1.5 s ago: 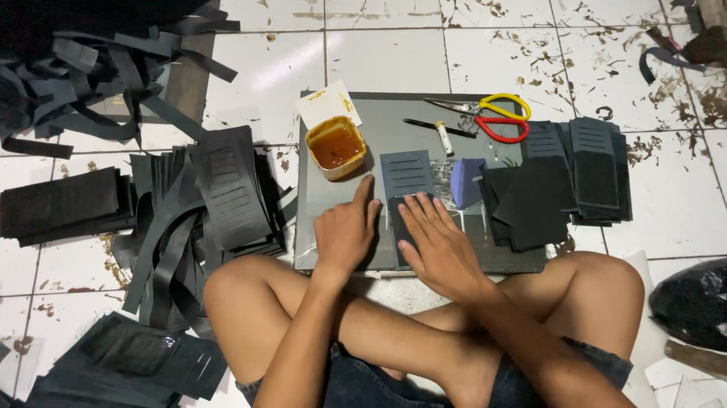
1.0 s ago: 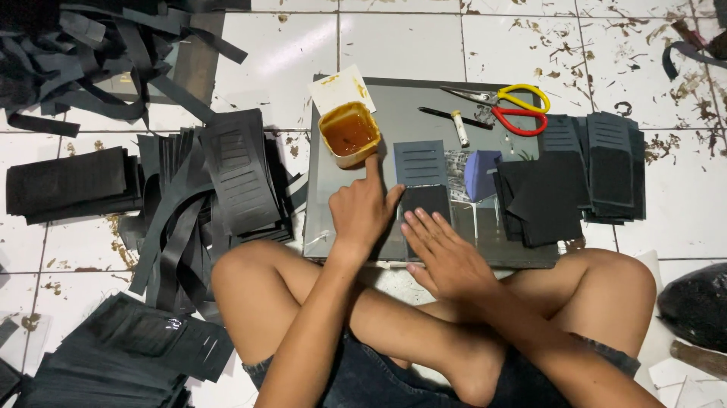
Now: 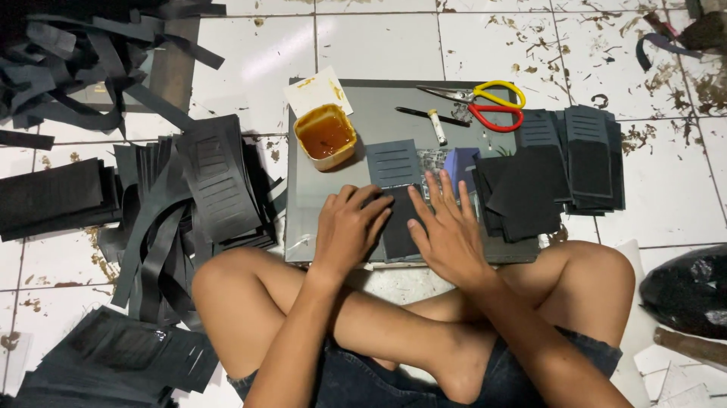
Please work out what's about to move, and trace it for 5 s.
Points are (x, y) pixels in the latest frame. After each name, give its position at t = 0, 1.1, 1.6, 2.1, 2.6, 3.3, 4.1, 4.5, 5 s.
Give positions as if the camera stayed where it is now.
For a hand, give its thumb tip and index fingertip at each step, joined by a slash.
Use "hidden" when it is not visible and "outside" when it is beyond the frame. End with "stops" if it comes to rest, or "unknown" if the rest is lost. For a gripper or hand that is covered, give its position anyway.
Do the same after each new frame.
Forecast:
left hand: (389, 211)/(393, 201) (384, 210)/(388, 201) (380, 211)/(388, 203) (376, 208)/(389, 200) (394, 215)/(399, 196) (393, 217)/(401, 195) (365, 207)/(368, 157) (359, 209)/(372, 163) (372, 223)/(382, 183)
right hand: (413, 221)/(411, 188) (410, 268)/(391, 241) (402, 263)/(382, 236) (421, 266)/(406, 231) (421, 234)/(424, 198) (420, 216)/(428, 180) (392, 238)/(384, 200) (401, 291)/(382, 256) (444, 274)/(445, 258)

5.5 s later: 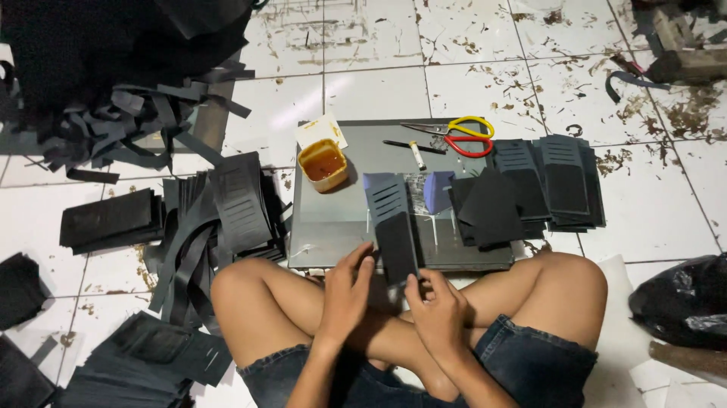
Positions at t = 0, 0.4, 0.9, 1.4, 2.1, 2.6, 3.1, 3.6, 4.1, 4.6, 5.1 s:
slotted wallet panel with black lining: (393, 228) (387, 263) (426, 273) (463, 314) (550, 179) (555, 177) stops
slotted wallet panel with clear window: (244, 203) (244, 203) (244, 203) (244, 203) (244, 203) (244, 203) (244, 203) (244, 203) (244, 203) (244, 203) (219, 200)
left hand: (369, 262)/(369, 245) (370, 270)/(379, 249) (426, 316)/(430, 298) (389, 294)/(391, 271) (380, 287)/(385, 275) (392, 279)/(387, 294) (366, 228)/(369, 231) (353, 224)/(354, 243) (309, 223)/(320, 229) (223, 225)/(242, 242) (150, 235)/(202, 240)
right hand: (412, 282)/(421, 273) (408, 336)/(404, 330) (440, 298)/(427, 275) (502, 348)/(492, 318) (563, 213)/(563, 204) (485, 239)/(494, 218) (384, 281)/(384, 261) (393, 262)/(395, 258) (338, 284)/(345, 272) (223, 262)/(208, 233) (220, 234)/(208, 222)

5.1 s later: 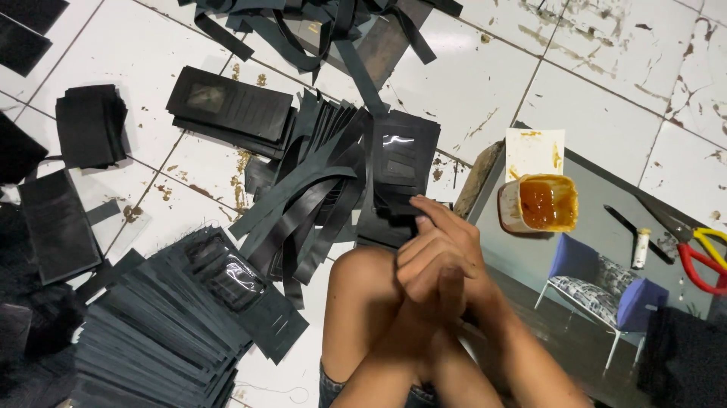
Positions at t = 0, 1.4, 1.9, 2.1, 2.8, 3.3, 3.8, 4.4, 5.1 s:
slotted wallet panel with clear window: (402, 165) (558, 294) (562, 298) (564, 300) (570, 307) (572, 308) (568, 308) (565, 324) (566, 309)
white glue applicator stick: (641, 248) (641, 248) (641, 248) (643, 251) (642, 258) (646, 264) (616, 240) (539, 210) (614, 290)
left hand: (461, 261)/(479, 277) (561, 304)/(566, 294) (548, 317)/(570, 283) (549, 319)/(569, 281) (551, 307)/(570, 281) (554, 304)/(571, 282) (553, 313)/(573, 282) (534, 313)/(547, 295) (549, 309)/(565, 276)
right hand: (419, 225)/(409, 202) (556, 346)/(577, 312) (621, 285)/(647, 270) (630, 259)/(651, 252) (658, 266)/(637, 266) (665, 272)/(644, 259) (625, 252)/(626, 236) (548, 206)/(547, 201) (635, 278)/(624, 300)

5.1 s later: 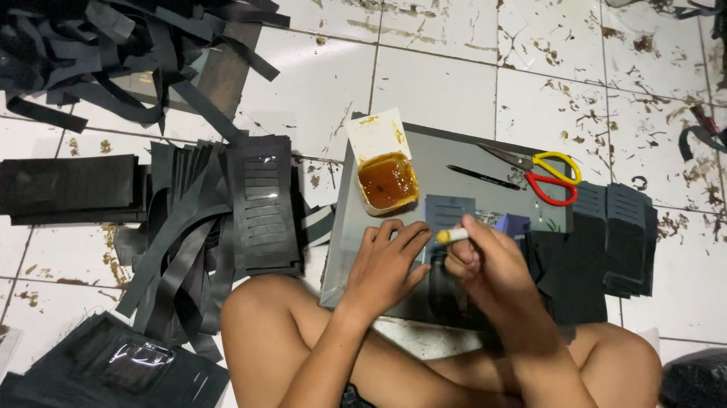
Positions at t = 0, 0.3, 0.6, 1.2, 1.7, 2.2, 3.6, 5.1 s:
white glue applicator stick: (454, 235) (510, 270) (487, 267) (489, 250) (453, 247) (441, 258) (391, 183) (492, 241)
left hand: (426, 267)/(429, 233) (425, 268)/(428, 231) (425, 262)/(428, 232) (428, 268)/(432, 234) (427, 267)/(433, 234) (412, 263)/(432, 234) (414, 253)/(416, 255) (429, 257)/(431, 228)
right hand: (469, 217)/(464, 240) (524, 269)/(511, 263) (498, 273)/(496, 269) (492, 254)/(494, 253) (451, 252)/(454, 251) (443, 264)/(440, 260) (390, 187)/(395, 179) (487, 244)/(484, 242)

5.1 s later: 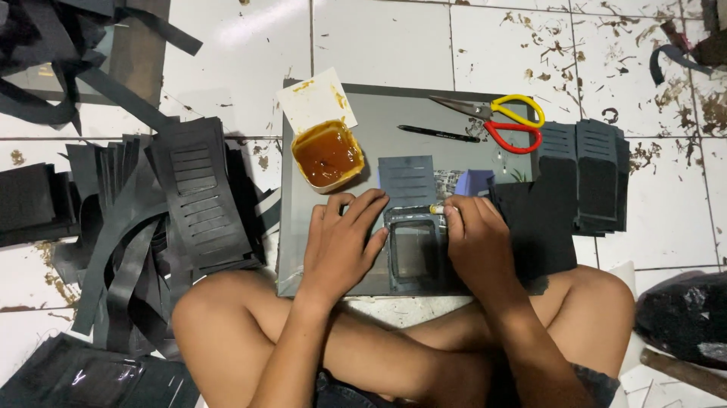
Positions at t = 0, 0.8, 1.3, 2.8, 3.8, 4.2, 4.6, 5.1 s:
white glue applicator stick: (443, 210) (448, 278) (425, 288) (433, 282) (428, 283) (454, 229) (434, 210) (393, 216)
right hand: (448, 208)/(444, 207) (447, 276)/(446, 273) (429, 293)/(429, 285) (445, 279)/(443, 275) (437, 279)/(435, 277) (459, 227)/(460, 225) (437, 203)/(439, 205) (403, 209)/(402, 211)

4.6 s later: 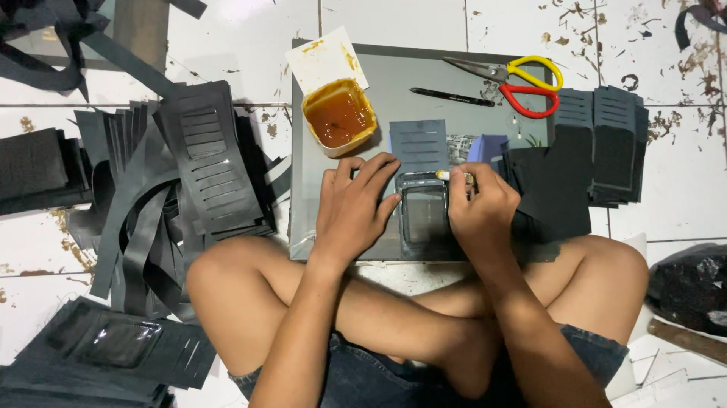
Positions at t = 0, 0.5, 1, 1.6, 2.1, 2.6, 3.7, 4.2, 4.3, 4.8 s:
white glue applicator stick: (452, 176) (410, 181) (465, 140) (479, 116) (487, 116) stops
black fabric lining piece: (553, 193) (553, 193) (553, 193) (553, 193) (553, 193) (553, 193) (545, 198) (547, 201) (556, 204) (433, 221)
left hand: (398, 197)/(397, 166) (399, 199)/(395, 165) (401, 201)/(401, 164) (388, 192)/(403, 166) (385, 188)/(387, 147) (382, 187)/(383, 143) (377, 188)/(389, 155) (387, 196)/(399, 179) (401, 208)/(412, 196) (447, 259)/(440, 261)
right hand: (454, 172)/(457, 173) (419, 177)/(418, 180) (470, 153)/(480, 148) (478, 137)/(483, 122) (454, 262)/(461, 232) (435, 260)/(472, 232) (520, 229)/(545, 219) (553, 224)/(558, 225) (555, 238)/(554, 241) (448, 260)/(453, 244)

